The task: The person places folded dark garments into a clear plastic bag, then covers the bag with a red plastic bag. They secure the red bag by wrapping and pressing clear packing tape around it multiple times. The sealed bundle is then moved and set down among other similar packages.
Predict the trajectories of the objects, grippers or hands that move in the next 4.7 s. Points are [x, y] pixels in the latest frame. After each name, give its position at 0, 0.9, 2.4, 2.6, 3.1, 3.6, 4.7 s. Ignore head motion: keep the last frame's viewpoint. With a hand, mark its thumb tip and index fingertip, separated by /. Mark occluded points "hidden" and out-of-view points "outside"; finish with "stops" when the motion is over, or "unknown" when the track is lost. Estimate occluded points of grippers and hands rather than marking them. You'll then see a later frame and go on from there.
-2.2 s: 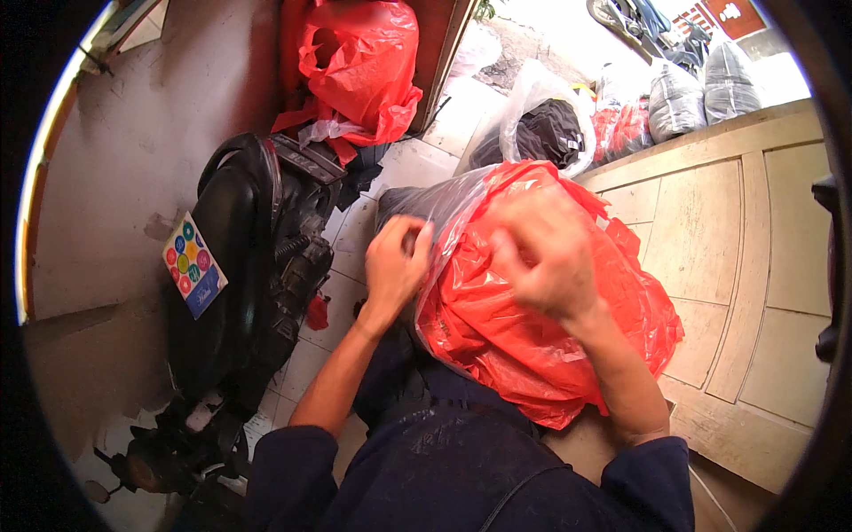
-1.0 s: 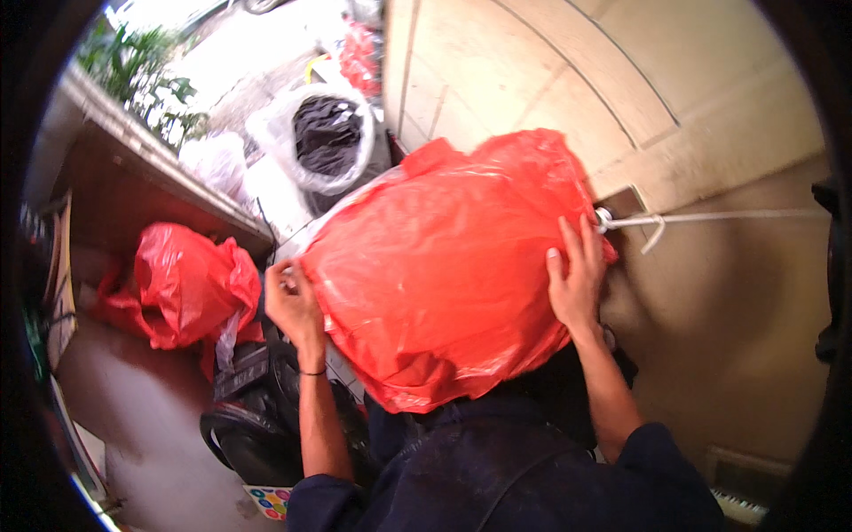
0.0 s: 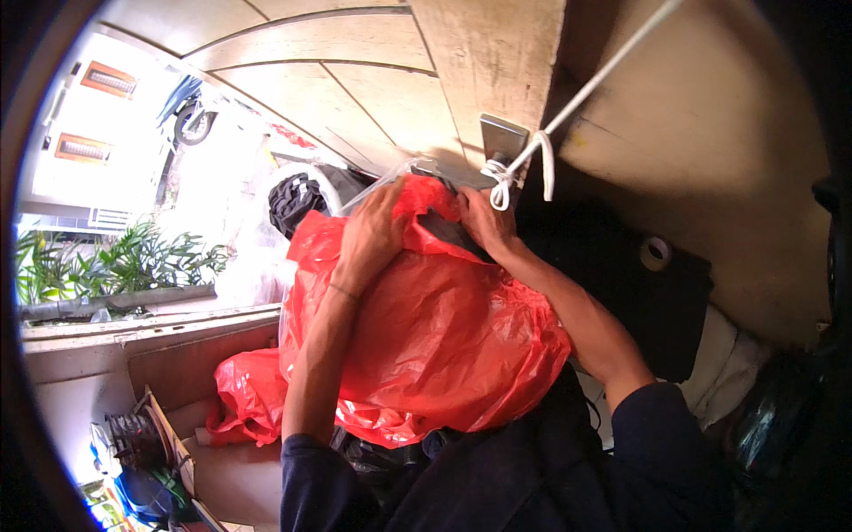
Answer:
clear sack of dark garments with red plastic cover: [419, 313] [422, 309] [388, 291] [391, 294] [389, 288] [387, 282] [397, 292]
left hand: [407, 215]/[405, 195] [431, 188]/[431, 185] [497, 279]/[500, 263] [501, 303]/[507, 284] [491, 330]/[506, 304] [473, 353]/[494, 329] [386, 418]/[384, 414]
right hand: [464, 196]/[466, 188] [477, 212]/[475, 199] [518, 279]/[522, 276] [519, 284]/[523, 282] [508, 312]/[509, 315] [500, 329]/[505, 340] [383, 412]/[369, 405]

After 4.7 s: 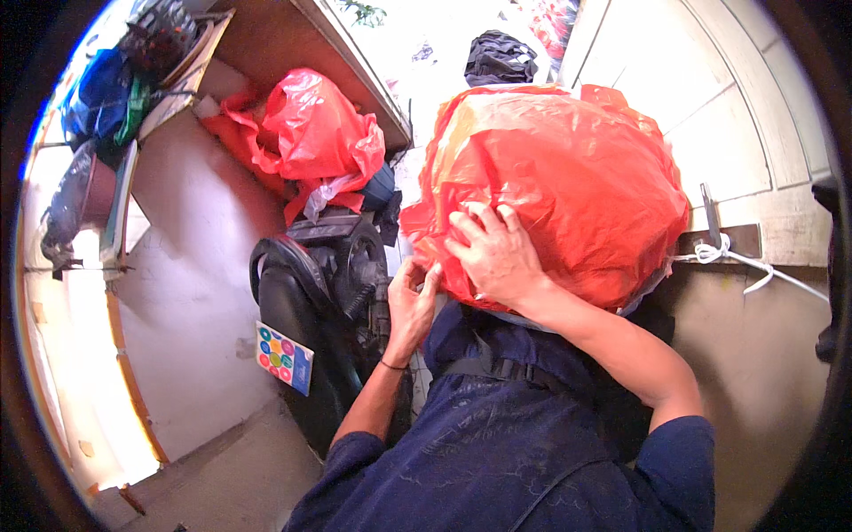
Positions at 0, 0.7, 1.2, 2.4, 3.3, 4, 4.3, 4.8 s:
roll of clear packing tape: [652, 391] [652, 391] [652, 391] [652, 391] [609, 344] [629, 337] [620, 321] [661, 231]
left hand: [436, 265]/[435, 260] [438, 247]/[438, 246] [445, 257]/[434, 250] [387, 276]/[384, 273] [672, 361]/[695, 327] [658, 310]/[655, 306] [666, 251]/[660, 253] outside
right hand: [461, 258]/[454, 239] [476, 261]/[464, 241] [476, 280]/[475, 266] [643, 340]/[645, 342] [645, 384]/[654, 369] [691, 371]/[707, 333] [646, 342]/[689, 320] [677, 118]/[682, 130]

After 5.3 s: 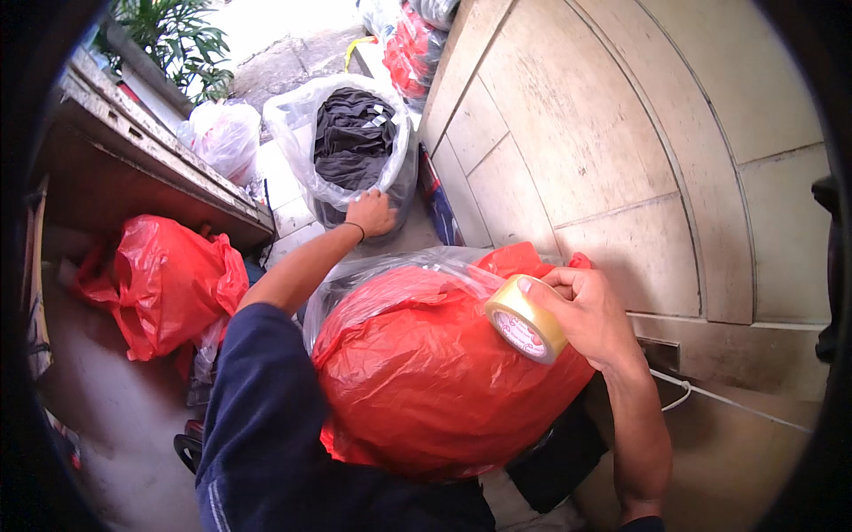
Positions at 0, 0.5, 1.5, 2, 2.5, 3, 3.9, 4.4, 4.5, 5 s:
clear sack of dark garments with red plastic cover: [439, 356] [439, 356] [460, 350] [494, 366] [462, 341] [443, 324] [423, 298] [417, 311] stops
roll of clear packing tape: [527, 319] [548, 323] [509, 373] [434, 377] [428, 397] [425, 391] [459, 474] [460, 487] [470, 469] [468, 380]
left hand: [393, 241]/[391, 224] [488, 409]/[500, 366] [466, 411]/[455, 409] [476, 419]/[471, 416] [434, 410]/[465, 396] [449, 387]/[465, 374] [414, 378]/[431, 369] [487, 470]/[485, 456] [501, 491]/[501, 476] [485, 421]/[479, 399]
right hand: [524, 278]/[528, 293] [581, 327]/[581, 339] [554, 411]/[539, 411] [452, 385]/[446, 387] [435, 404]/[435, 398] [426, 393]/[432, 389] [490, 479]/[481, 473] [493, 497]/[484, 490] [509, 489]/[500, 480] [502, 431]/[495, 399]

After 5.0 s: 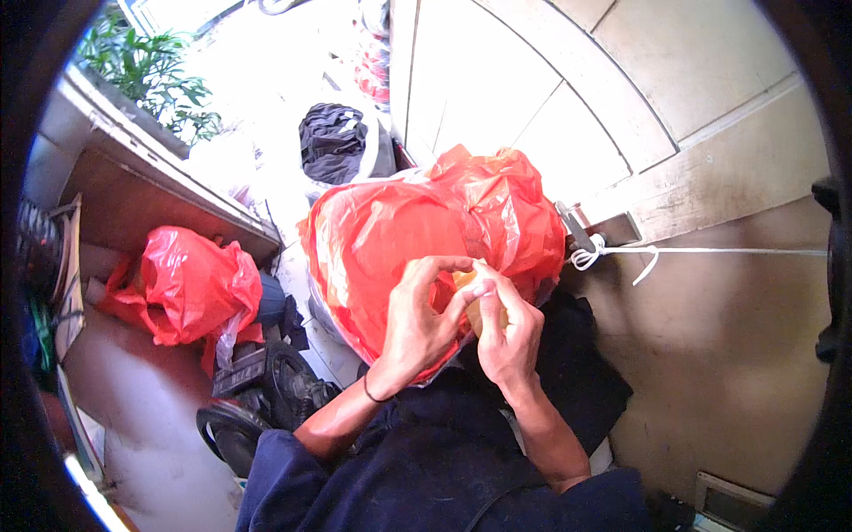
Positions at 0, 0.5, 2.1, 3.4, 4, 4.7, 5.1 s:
clear sack of dark garments with red plastic cover: [429, 246] [429, 246] [423, 249] [411, 228] [385, 222] [377, 220] [390, 223]
roll of clear packing tape: [474, 295] [451, 248] [445, 274] [407, 338] [399, 346] [415, 370] [411, 354]
left hand: [478, 286]/[467, 266] [444, 231]/[429, 225] [383, 260]/[381, 242] [383, 280]/[368, 284] [417, 335]/[434, 323] [416, 321]/[436, 314] [427, 341]/[444, 330]
right hand: [491, 286]/[482, 266] [456, 246]/[457, 205] [465, 250]/[458, 272] [416, 330]/[411, 341] [405, 331]/[406, 330] [420, 359]/[416, 371] [423, 346]/[417, 351]

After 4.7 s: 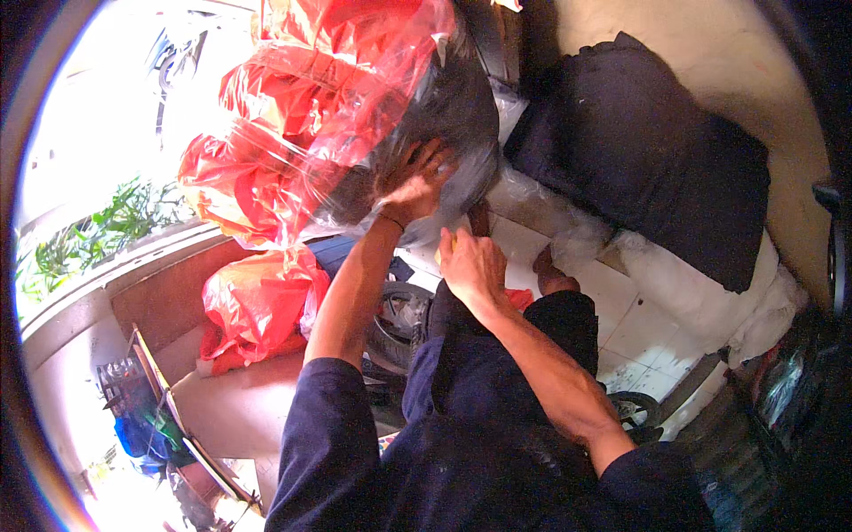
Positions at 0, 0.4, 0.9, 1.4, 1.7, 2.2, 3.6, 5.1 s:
clear sack of dark garments with red plastic cover: [339, 126] [353, 118] [345, 128] [348, 134] [351, 130] [344, 122] [340, 108] [387, 176]
roll of clear packing tape: [450, 245] [448, 227] [442, 232] [468, 236] [463, 232] [459, 221] [548, 77] [595, 21]
left hand: [434, 187]/[451, 165] [460, 201]/[471, 177] [445, 173]/[455, 160] [470, 190]/[479, 170] [474, 186]/[487, 167] [457, 161]/[470, 148] [255, 101]/[234, 91] [418, 6]/[402, 21]
right hand: [442, 229]/[456, 245] [453, 210]/[457, 219] [437, 212]/[449, 229] [471, 218]/[476, 222] [458, 214]/[472, 224] [442, 211]/[458, 229] [557, 58]/[560, 74] [622, 5]/[611, 23]

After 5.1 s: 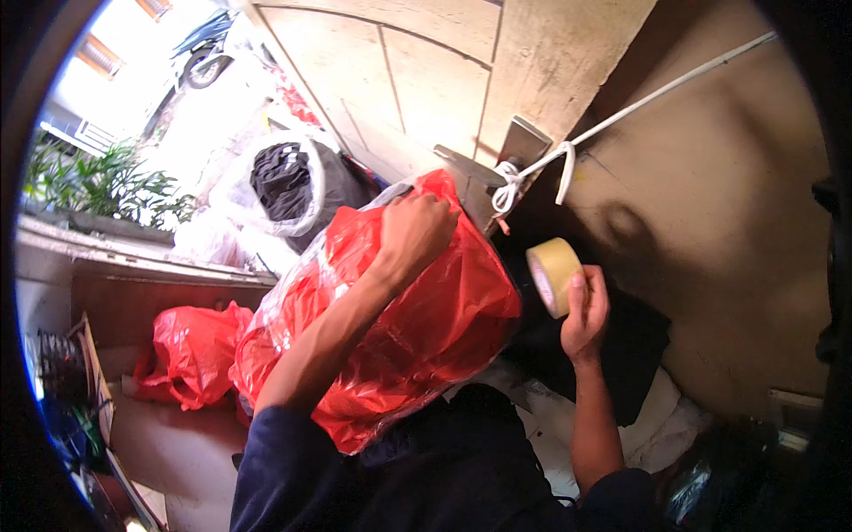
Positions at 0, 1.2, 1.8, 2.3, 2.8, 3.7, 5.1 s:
clear sack of dark garments with red plastic cover: [383, 313] [361, 330] [361, 330] [361, 330] [361, 330] [393, 311] [376, 289]
roll of clear packing tape: [555, 277] [489, 299] [466, 319] [466, 295] [426, 223] [532, 336] [447, 342]
left hand: [460, 217]/[443, 218] [484, 318]/[473, 310] [437, 294]/[432, 295] [294, 96]/[294, 95] [378, 217]/[371, 210] [418, 265]/[404, 225] [474, 330]/[475, 317]
right hand: [574, 275]/[565, 275] [503, 305]/[503, 293] [466, 306]/[475, 295] [470, 264]/[488, 282] [400, 193]/[435, 207] [534, 307]/[543, 333] [451, 328]/[449, 319]

